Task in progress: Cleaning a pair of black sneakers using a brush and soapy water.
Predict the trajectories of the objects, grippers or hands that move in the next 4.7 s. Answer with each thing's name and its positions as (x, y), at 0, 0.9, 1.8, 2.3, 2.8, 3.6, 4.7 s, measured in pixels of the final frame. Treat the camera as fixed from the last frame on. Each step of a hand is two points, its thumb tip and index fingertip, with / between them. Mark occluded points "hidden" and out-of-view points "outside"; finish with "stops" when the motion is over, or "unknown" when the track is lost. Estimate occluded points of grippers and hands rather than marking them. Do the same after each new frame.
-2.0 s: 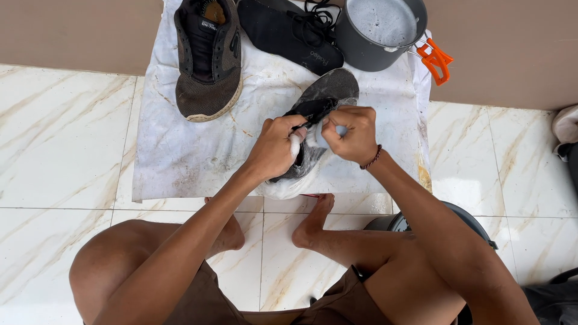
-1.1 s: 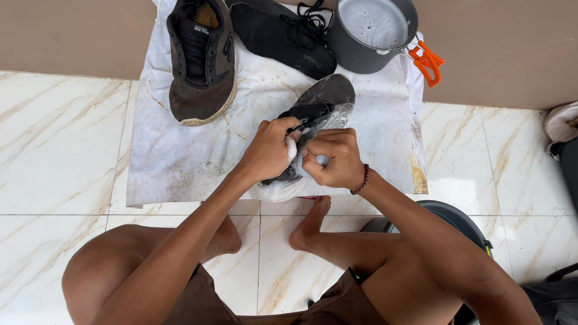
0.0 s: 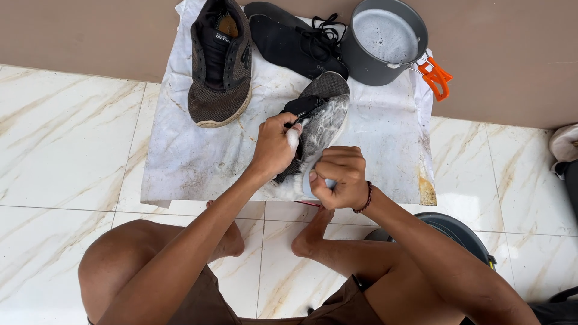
light blue scrub brush: (318, 183) (312, 185) (342, 149) (315, 176) (286, 199) (327, 170) (350, 132)
left hand: (297, 128)/(303, 129) (294, 124)/(301, 123) (298, 123)/(305, 122) (298, 121)/(301, 115) (292, 119)/(299, 116) (291, 117)/(297, 112) (296, 118)/(300, 113)
right hand: (312, 167)/(329, 187) (302, 170)/(319, 190) (335, 135)/(350, 156) (304, 162)/(318, 180) (277, 194)/(294, 211) (317, 157)/(332, 175) (348, 116)/(362, 137)

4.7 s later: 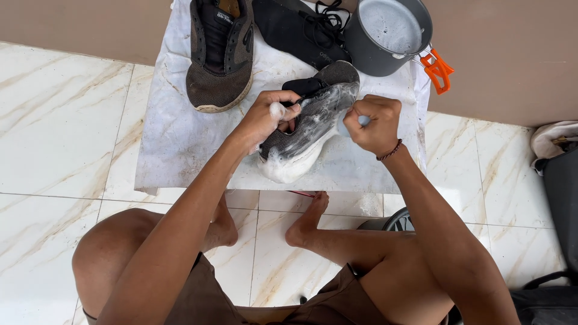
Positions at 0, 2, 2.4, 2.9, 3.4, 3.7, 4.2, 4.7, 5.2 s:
dark mesh sneaker: (310, 121) (319, 105) (324, 112) (324, 113) (325, 113) (320, 108) (322, 108) (317, 109) (315, 110)
light blue scrub brush: (356, 122) (417, 18) (370, 153) (358, 164) (360, 161) (312, 173) (311, 177) (350, 165) (371, 149)
left hand: (299, 107)/(303, 101) (333, 116)/(315, 133) (348, 119)/(316, 139) (347, 117)/(319, 137) (347, 119)/(320, 141) (341, 126)/(313, 146) (341, 128)/(318, 147) (339, 126)/(320, 146) (334, 116)/(314, 140)
right hand: (354, 105)/(367, 127) (399, 13)/(429, 37) (346, 143)/(370, 165) (343, 158)/(359, 179) (354, 155)/(366, 179) (302, 180)/(310, 196) (302, 184)/(311, 198) (340, 165)/(349, 184) (371, 135)/(381, 162)

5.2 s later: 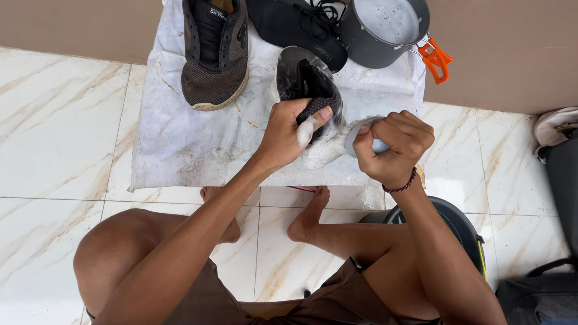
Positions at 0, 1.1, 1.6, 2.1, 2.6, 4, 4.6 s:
light blue scrub brush: (368, 139) (354, 144) (315, 175) (305, 180) (335, 155) (349, 151) (313, 178)
left hand: (331, 107)/(311, 131) (331, 117)/(309, 137) (334, 122)/(309, 141) (332, 126)/(309, 144) (331, 118)/(309, 138) (332, 113)/(307, 135) (335, 124)/(313, 144)
right hand: (367, 124)/(378, 151) (345, 136)/(357, 160) (305, 167)/(324, 187) (298, 176)/(315, 193) (328, 146)/(346, 169) (349, 139)/(363, 168) (312, 172)/(325, 190)

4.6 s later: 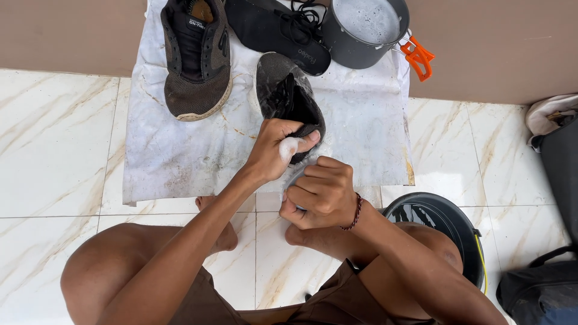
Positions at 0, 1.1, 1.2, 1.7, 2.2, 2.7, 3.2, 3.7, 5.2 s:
light blue scrub brush: (298, 190) (307, 184) (333, 159) (328, 164) (302, 180) (301, 190) (318, 161) (319, 159) (330, 142)
left hand: (317, 133)/(297, 155) (309, 135)/(288, 156) (308, 133)/(287, 155) (304, 133)/(283, 154) (304, 134)/(282, 154) (299, 136)/(278, 155) (303, 140)/(281, 158) (300, 137)/(282, 156) (294, 136)/(275, 152)
right hand: (296, 184)/(311, 201) (296, 174)/(317, 190) (320, 147)/(337, 167) (316, 151)/(333, 171) (293, 168)/(311, 185) (289, 178)/(313, 192) (307, 149)/(328, 166) (307, 147)/(326, 166) (324, 130)/(339, 149)

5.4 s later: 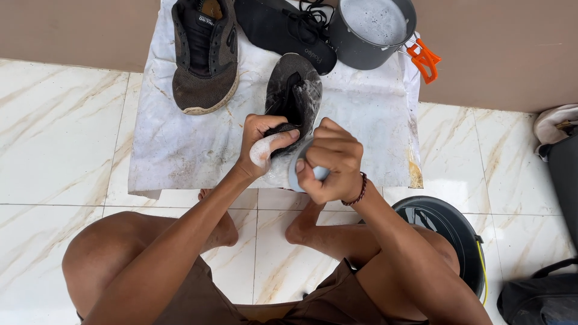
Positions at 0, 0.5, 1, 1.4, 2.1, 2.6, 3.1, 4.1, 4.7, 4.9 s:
light blue scrub brush: (308, 169) (312, 157) (323, 139) (312, 153) (328, 141) (333, 131) (332, 135) (331, 134) (336, 135) (321, 158)
right hand: (302, 156)/(320, 173) (307, 143)/(322, 163) (324, 122)/(337, 142) (306, 139)/(325, 160) (323, 127)/(340, 150) (334, 118)/(350, 138) (327, 124)/(346, 140) (328, 120)/(345, 137) (335, 121)/(354, 140) (317, 143)/(337, 162)

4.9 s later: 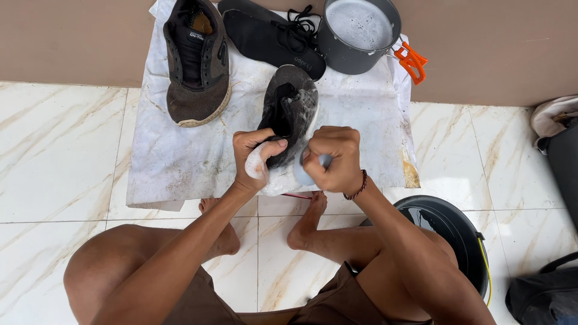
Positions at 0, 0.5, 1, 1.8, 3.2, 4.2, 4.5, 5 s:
light blue scrub brush: (312, 164) (307, 162) (315, 140) (315, 144) (299, 179) (313, 141) (311, 143) (301, 165)
left hand: (283, 141)/(271, 155) (285, 143)/(278, 158) (278, 151)/(279, 155) (281, 155)/(281, 163) (286, 148)/(278, 158) (285, 147)/(275, 158) (285, 148)/(273, 159) (283, 146)/(277, 156)
right hand: (307, 150)/(327, 168) (302, 152)/(318, 169) (309, 127)/(330, 143) (309, 130)/(329, 146) (291, 163)/(315, 179) (307, 129)/(327, 144) (306, 129)/(327, 144) (293, 151)/(316, 165)

